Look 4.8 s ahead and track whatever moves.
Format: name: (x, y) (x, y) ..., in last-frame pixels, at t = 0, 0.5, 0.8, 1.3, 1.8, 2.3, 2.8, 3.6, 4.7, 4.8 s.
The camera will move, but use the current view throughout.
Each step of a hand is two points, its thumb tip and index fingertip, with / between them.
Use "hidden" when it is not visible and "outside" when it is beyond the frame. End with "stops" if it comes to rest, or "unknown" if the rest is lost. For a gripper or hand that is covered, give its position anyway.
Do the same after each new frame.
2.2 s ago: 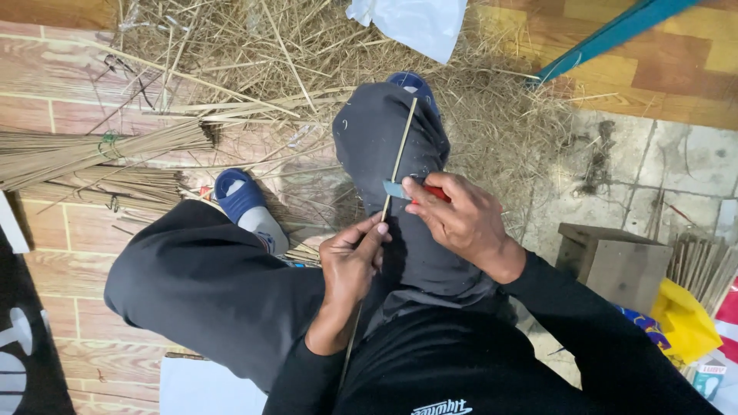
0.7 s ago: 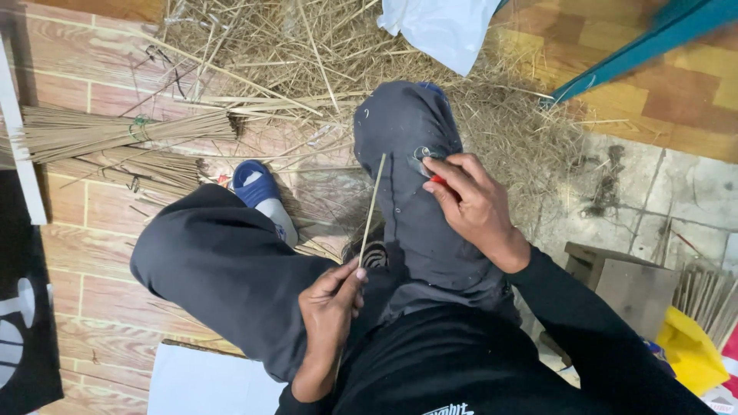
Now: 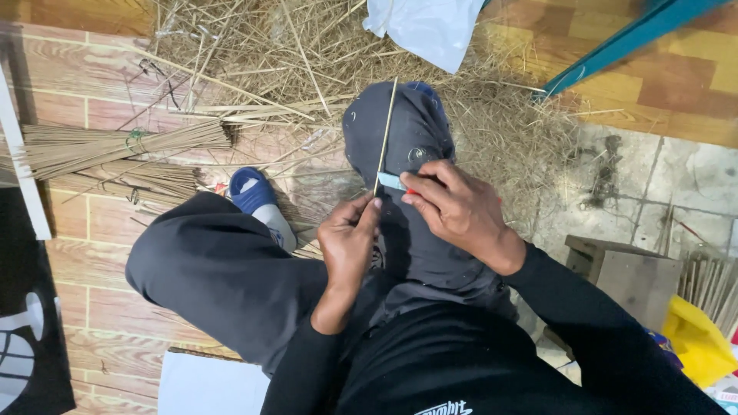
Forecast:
thin bamboo stick: (374, 202) (382, 192) (380, 192) (376, 213) (370, 234) (362, 262) (358, 269) (366, 243) (367, 239) (368, 246)
red utility knife: (431, 191) (431, 190) (429, 189) (429, 187) (429, 187) (429, 185) (446, 188) (414, 190) (426, 185) (427, 183)
left hand: (374, 204)/(370, 194) (384, 193)/(380, 186) (383, 194)/(379, 186) (379, 220)/(375, 212) (370, 239)/(369, 230) (363, 274)/(358, 266) (356, 274)/(359, 265) (376, 199)/(376, 193) (371, 246)/(368, 240) (370, 256)/(367, 249)
right hand: (407, 195)/(399, 176) (404, 195)/(394, 176) (402, 194)/(391, 174) (402, 190)/(394, 171) (400, 192)/(396, 174) (408, 186)/(403, 169) (418, 181)/(408, 175) (397, 194)/(395, 175) (397, 189)/(396, 176) (401, 184)/(399, 169)

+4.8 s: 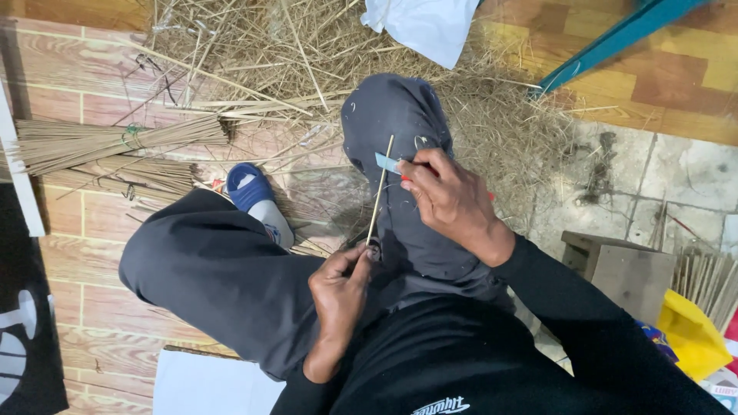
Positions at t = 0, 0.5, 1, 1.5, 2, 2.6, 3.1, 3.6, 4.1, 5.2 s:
thin bamboo stick: (368, 244) (352, 255) (364, 237) (363, 236) (367, 233) (367, 248) (359, 274) (342, 291) (353, 245) (379, 236)
red utility knife: (429, 181) (440, 173) (424, 189) (421, 188) (422, 188) (425, 185) (426, 185) (426, 176) (403, 213) (426, 180)
left hand: (370, 254)/(367, 247) (354, 260)/(353, 247) (372, 188)/(379, 186) (371, 191)/(376, 188) (376, 192)/(379, 189) (373, 224)/(374, 215) (361, 264)/(363, 254) (341, 297)/(344, 289) (355, 246)/(350, 235) (379, 240)/(380, 231)
right hand: (404, 181)/(401, 167) (424, 171)/(420, 155) (404, 191)/(393, 177) (395, 195)/(394, 186) (398, 194)/(388, 180) (400, 189)/(392, 175) (399, 189)/(396, 175) (411, 177)/(413, 157) (365, 206)/(365, 199) (399, 177)/(398, 170)

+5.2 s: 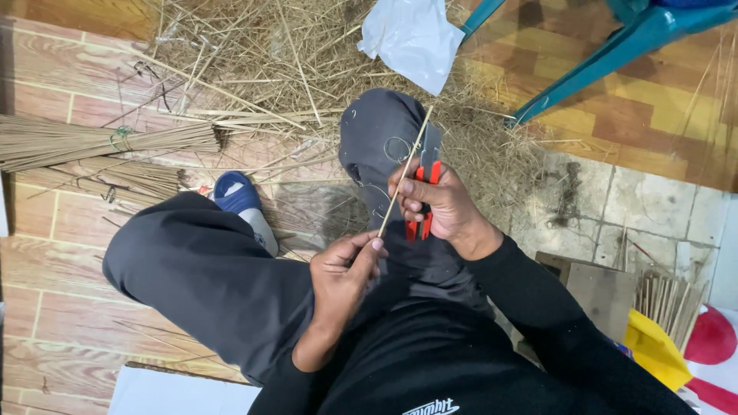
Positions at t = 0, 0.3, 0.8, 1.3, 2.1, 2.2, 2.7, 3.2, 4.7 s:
thin bamboo stick: (378, 239) (367, 247) (363, 237) (366, 231) (359, 256) (358, 263) (348, 260) (365, 232) (360, 254)
left hand: (379, 242)/(380, 234) (378, 224)/(385, 222) (373, 195)/(376, 193) (378, 196)/(377, 191) (360, 260)/(361, 250) (359, 269)/(358, 258) (349, 241)/(356, 239) (373, 181)/(377, 182) (366, 222)/(371, 219)
right hand: (399, 183)/(398, 177) (398, 168)/(402, 165) (404, 196)/(394, 183) (397, 196)/(386, 181) (399, 189)/(393, 171) (399, 188)/(392, 169) (406, 180)/(399, 165) (406, 186)/(390, 170) (397, 188)/(388, 171)

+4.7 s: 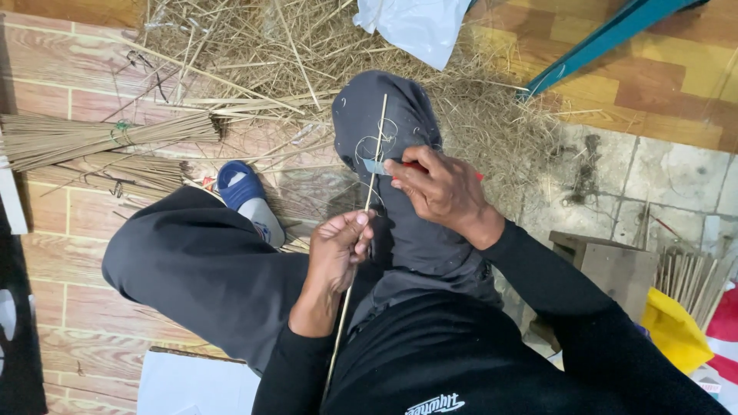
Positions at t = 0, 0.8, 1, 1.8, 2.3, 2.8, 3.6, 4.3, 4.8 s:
thin bamboo stick: (359, 248) (351, 295) (332, 279) (350, 271) (366, 242) (373, 239) (376, 228) (371, 242) (361, 235)
red utility knife: (420, 172) (422, 165) (432, 164) (415, 187) (425, 175) (448, 164) (465, 131) (440, 168) (414, 187)
left hand: (363, 215)/(369, 211) (346, 298)/(355, 297) (331, 286)/(335, 281) (349, 279)/(346, 269) (361, 251)/(360, 242) (367, 242)/(369, 234) (377, 236)/(377, 228) (378, 224)/(379, 219) (370, 189)/(374, 188)
right hand: (393, 180)/(383, 163) (403, 164)/(396, 149) (400, 171)/(397, 160) (392, 190)/(388, 183) (410, 172)/(406, 168) (419, 161)/(416, 154) (438, 117)/(435, 108) (405, 164)/(411, 160) (394, 194)/(378, 180)

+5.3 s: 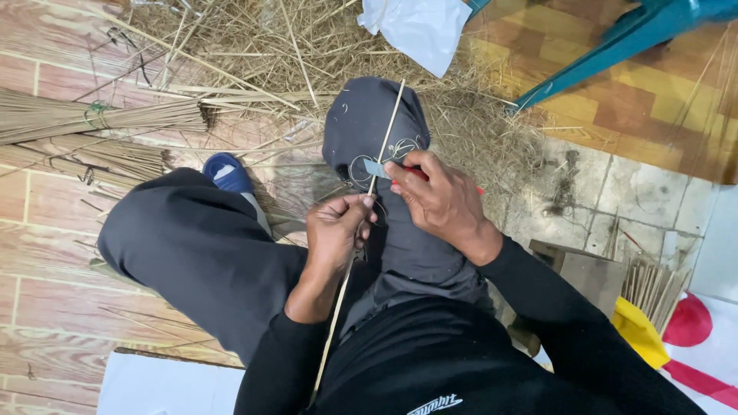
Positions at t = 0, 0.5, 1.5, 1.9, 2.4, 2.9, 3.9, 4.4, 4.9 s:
thin bamboo stick: (356, 239) (351, 258) (352, 263) (352, 269) (342, 284) (350, 266) (354, 258) (342, 284) (349, 275)
red utility knife: (419, 180) (418, 180) (420, 179) (418, 179) (420, 173) (419, 173) (421, 173) (421, 164) (429, 174)
left hand: (366, 200)/(369, 199) (357, 231)/(361, 226) (357, 242)/(360, 237) (353, 258)/(357, 252) (340, 283)/(347, 280) (354, 242)/(360, 239) (359, 238)/(364, 236) (342, 290)/(345, 283) (348, 288)/(346, 277)
right hand: (394, 184)/(384, 166) (393, 185)/(384, 169) (393, 185)/(388, 171) (392, 185)/(383, 166) (404, 170)/(398, 153) (402, 176)/(390, 157) (405, 173)/(395, 157) (405, 164)/(402, 143) (403, 168)/(389, 158)

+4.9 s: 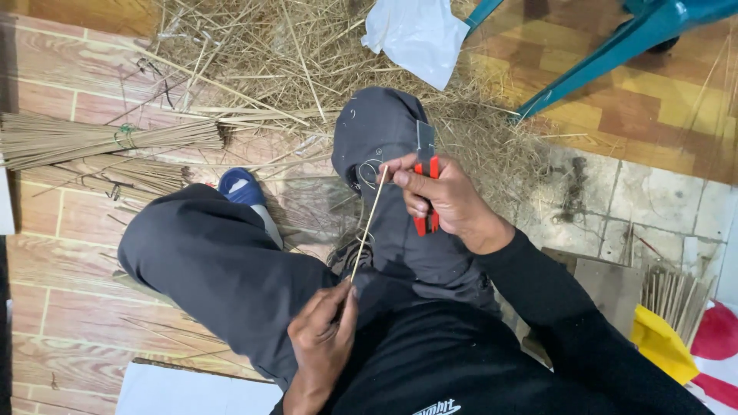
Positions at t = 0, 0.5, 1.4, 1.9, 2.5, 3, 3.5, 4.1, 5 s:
thin bamboo stick: (352, 280) (367, 267) (314, 248) (357, 264) (355, 264) (360, 254) (355, 270) (378, 263) (363, 258)
red utility knife: (427, 182) (424, 177) (400, 278) (423, 182) (419, 180) (421, 182) (432, 171) (438, 178) (439, 145)
left hand: (352, 293)/(349, 282) (367, 278)/(366, 265) (315, 211)/(315, 204) (367, 224)/(370, 222) (361, 246)/(363, 242) (366, 232)/(367, 229) (360, 266)/(361, 259) (375, 272)/(377, 264) (367, 249)/(369, 250)
right hand: (402, 177)/(389, 168) (406, 179)/(401, 174) (379, 284)/(363, 269) (402, 187)/(390, 168) (398, 185)/(388, 166) (398, 186)/(387, 167) (413, 173)/(408, 159) (425, 173)/(417, 175) (403, 144)/(409, 130)

